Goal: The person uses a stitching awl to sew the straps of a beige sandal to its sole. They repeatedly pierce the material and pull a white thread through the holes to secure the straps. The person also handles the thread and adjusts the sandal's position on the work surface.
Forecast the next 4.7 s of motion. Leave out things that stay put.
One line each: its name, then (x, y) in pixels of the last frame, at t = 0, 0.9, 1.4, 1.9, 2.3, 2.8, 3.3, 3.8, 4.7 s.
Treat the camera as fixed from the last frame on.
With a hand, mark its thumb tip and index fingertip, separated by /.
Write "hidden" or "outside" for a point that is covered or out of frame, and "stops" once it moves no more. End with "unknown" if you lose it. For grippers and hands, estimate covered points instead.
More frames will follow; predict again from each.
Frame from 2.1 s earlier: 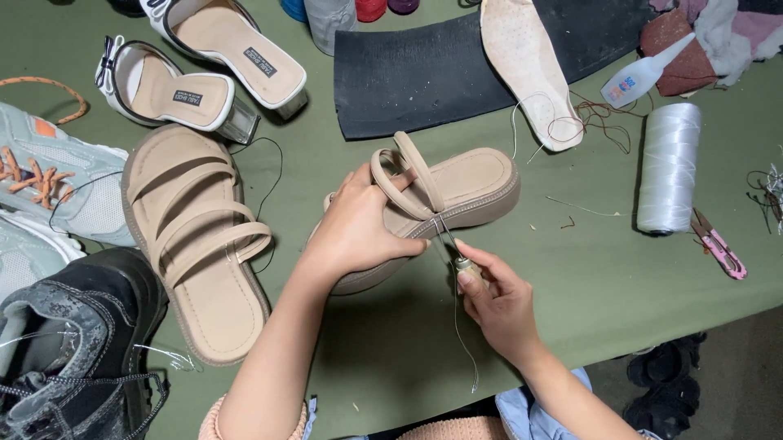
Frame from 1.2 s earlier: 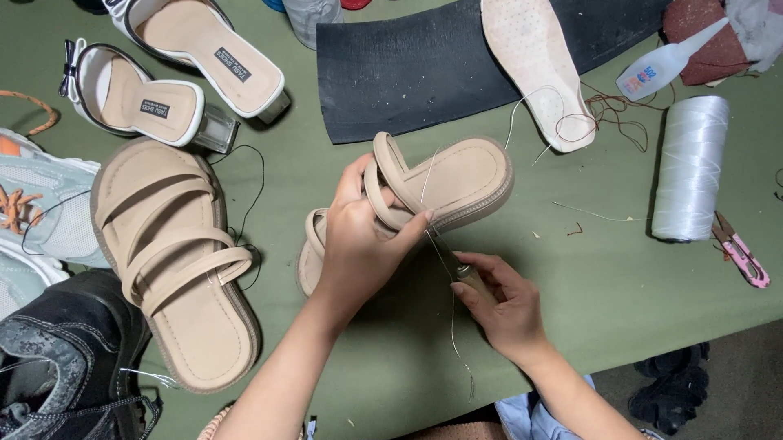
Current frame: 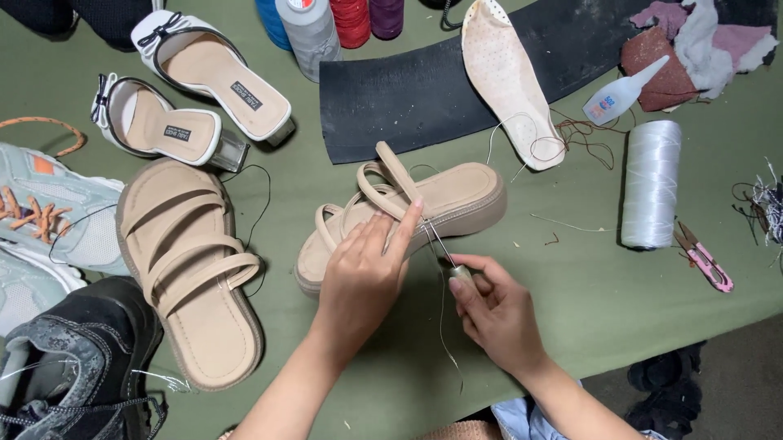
beige strappy sandal: (401, 221) (402, 217) (406, 213) (409, 214) (410, 212) (410, 210) (409, 210) (408, 209) (405, 201)
wooden-handled stitching awl: (460, 274) (455, 267) (460, 271) (460, 270) (459, 266) (460, 267) (458, 264) (457, 265) (456, 254)
left hand: (390, 243)/(415, 203) (391, 235)/(420, 205) (401, 233)/(415, 212) (391, 240)/(429, 226) (400, 236)/(421, 220) (391, 238)/(430, 220) (394, 234)/(427, 209) (399, 229)/(425, 207) (413, 228)/(418, 199)
right hand: (455, 281)/(448, 262) (459, 275)/(450, 256) (464, 276)/(451, 257) (464, 279)/(455, 248) (463, 276)/(452, 249) (457, 274)/(453, 260) (460, 274)/(457, 253) (455, 274)/(456, 251) (450, 260)/(451, 236)

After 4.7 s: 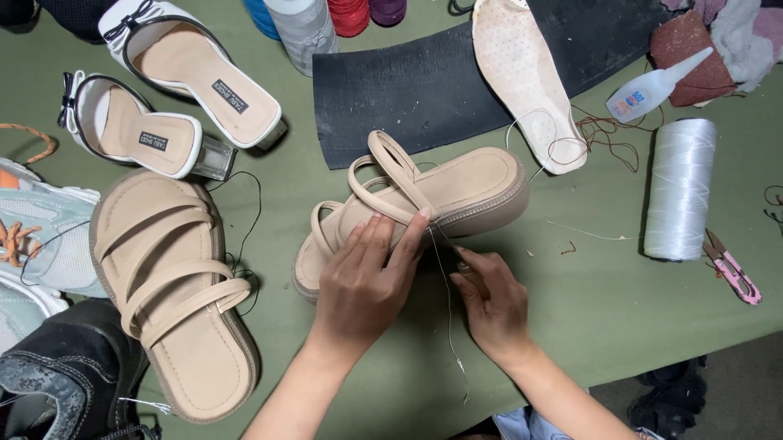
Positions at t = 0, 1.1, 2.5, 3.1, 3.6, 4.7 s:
beige strappy sandal: (409, 216) (412, 220) (409, 210) (410, 204) (407, 186) (397, 179)
wooden-handled stitching awl: (464, 269) (471, 278) (459, 282) (450, 282) (450, 275) (445, 261)
left hand: (418, 246)/(423, 215) (420, 246)/(423, 220) (387, 243)/(429, 224) (392, 233)/(428, 216) (400, 222)/(416, 202) (389, 220)/(406, 198)
right hand: (457, 274)/(458, 249) (471, 285)/(461, 271) (451, 287)/(449, 271) (450, 282)/(437, 276) (450, 273)/(439, 271) (452, 257)/(436, 255)

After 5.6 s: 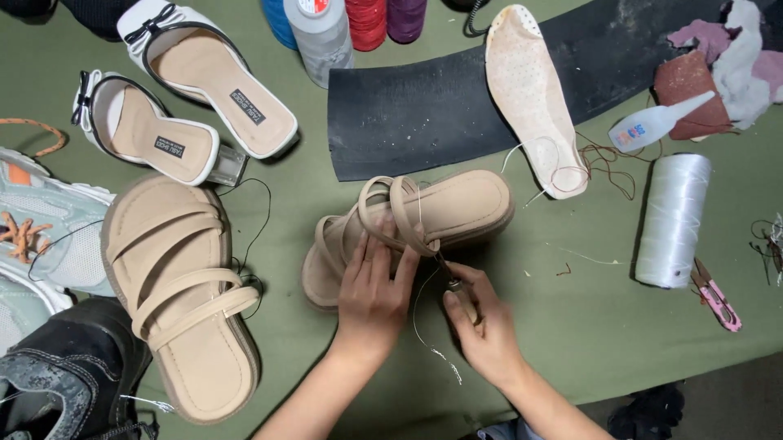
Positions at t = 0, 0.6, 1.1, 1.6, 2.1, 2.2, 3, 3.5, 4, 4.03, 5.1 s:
beige strappy sandal: (407, 232) (411, 243) (417, 253) (411, 250) (403, 246) (404, 247) (408, 235) (409, 245) (411, 252) stops
wooden-handled stitching awl: (455, 287) (468, 286) (463, 302) (458, 304) (452, 295) (448, 293) (447, 295) (450, 310) (446, 315) stops
left hand: (405, 254)/(416, 234) (401, 253)/(415, 238) (411, 273)/(421, 244) (402, 278)/(418, 240) (412, 272)/(416, 237) (411, 273)/(417, 237) (414, 262)/(418, 229) (410, 261)/(420, 235) (406, 266)/(422, 239) (406, 267)/(422, 239) (403, 262)/(414, 254)
right hand: (449, 298)/(448, 270) (464, 299)/(461, 259) (461, 310)/(454, 302) (449, 313)/(457, 292) (447, 300)/(445, 299) (442, 303)/(448, 295) (439, 299)/(440, 289) (449, 310)/(433, 313) (445, 319)/(434, 312) (445, 319)/(434, 310) (445, 317)/(431, 327)

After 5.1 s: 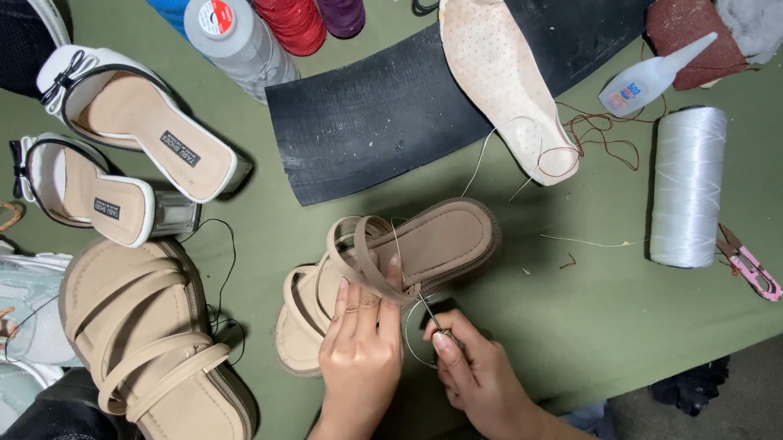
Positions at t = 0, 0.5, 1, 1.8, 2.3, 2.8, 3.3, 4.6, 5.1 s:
beige strappy sandal: (385, 279) (384, 279) (385, 272) (384, 261) (377, 266) (381, 263) (385, 262) (390, 294) (395, 338)
wooden-handled stitching awl: (442, 335) (435, 335) (436, 326) (428, 308) (428, 289) (428, 285) (428, 305) (432, 311) (450, 350)
left hand: (377, 292)/(391, 279) (371, 303)/(390, 282) (377, 305)/(386, 296) (369, 296)/(379, 255) (380, 290)/(380, 251) (372, 290)/(380, 263) (376, 288)/(381, 265) (390, 310)/(399, 285) (355, 411)/(353, 395)
right hand: (439, 337)/(428, 347) (434, 339)/(423, 334) (428, 325)/(418, 323) (422, 309)/(419, 316) (419, 301)/(425, 289) (421, 296)/(424, 297) (431, 283)/(425, 318) (418, 325)/(421, 310) (501, 290)/(469, 280)

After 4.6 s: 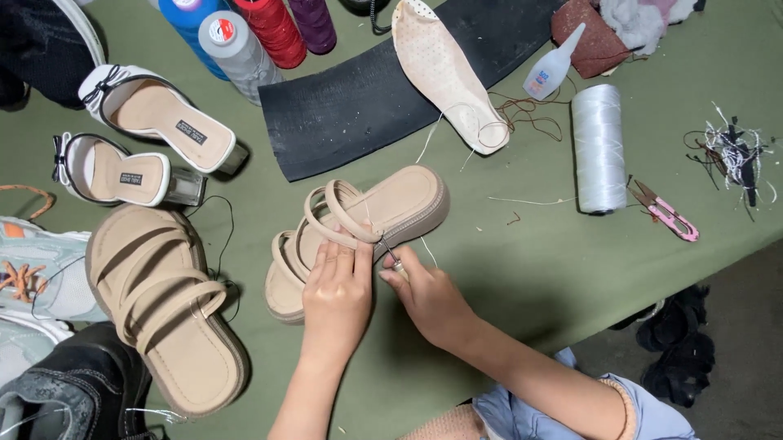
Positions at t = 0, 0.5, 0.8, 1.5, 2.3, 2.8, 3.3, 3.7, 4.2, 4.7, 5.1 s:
beige strappy sandal: (357, 240) (357, 258) (354, 249) (354, 242) (364, 238) stops
wooden-handled stitching awl: (399, 266) (414, 295) (414, 295) (414, 295) (414, 295) (414, 295) (414, 295) (414, 295) (414, 295) (414, 296) (411, 284)
length of white thread: (382, 238) (382, 238) (372, 231) (386, 224) (376, 212) (403, 223) (413, 246) (407, 263) (393, 225) stops
left hand: (358, 253)/(365, 232) (326, 317)/(325, 305) (354, 293)/(297, 259) (376, 279)/(329, 232) (377, 279)/(335, 242) (378, 279)/(337, 244) (373, 279)/(332, 232) (372, 278)/(331, 226) (377, 276)/(334, 226) (382, 265)/(338, 213) (358, 264)/(337, 210)
right hand: (386, 275)/(390, 268) (439, 218)/(413, 212) (373, 226)/(368, 223) (392, 215)/(410, 213) (376, 197)/(395, 198) (420, 220)/(439, 227) (437, 251)/(447, 258) (441, 253)/(445, 283) (599, 126)/(593, 118) (414, 284)/(410, 282) (396, 284)/(403, 289)

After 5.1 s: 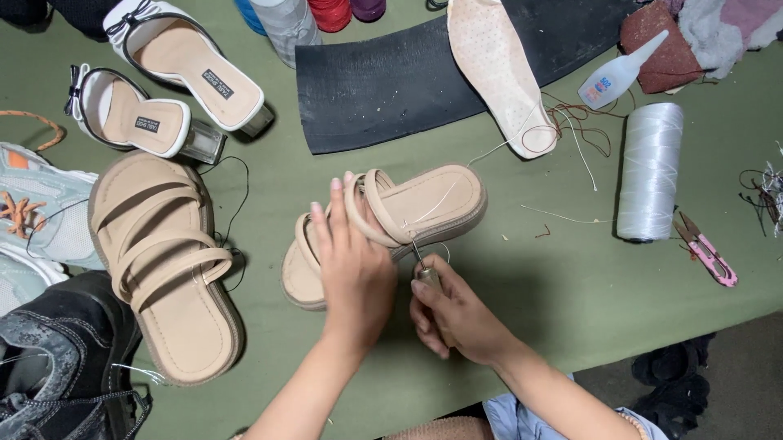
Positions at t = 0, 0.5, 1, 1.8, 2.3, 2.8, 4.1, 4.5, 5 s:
beige strappy sandal: (384, 231) (387, 234) (385, 237) (382, 232) (377, 216) (377, 232) (380, 245) stops
wooden-handled stitching awl: (429, 285) (430, 280) (433, 282) (431, 289) (440, 339) (523, 315) (536, 277) stops
length of white thread: (422, 220) (422, 220) (425, 236) (416, 273) (416, 293) (435, 281) (446, 276) (438, 274) (442, 282)
left hand: (376, 254)/(364, 193) (360, 248)/(361, 225) (359, 245)/(355, 211) (371, 233)/(363, 200) (369, 220)/(358, 191) (384, 260)/(358, 211) (443, 370)/(437, 344) (403, 308)/(401, 281) (428, 291)/(419, 281)
right hand: (413, 281)/(419, 288) (425, 283)/(424, 284) (424, 286)/(438, 285) (423, 288)/(420, 292) (441, 314)/(446, 333) (511, 318)/(507, 295) (451, 282)/(459, 273) (512, 238)/(482, 245) (466, 288)/(473, 276)

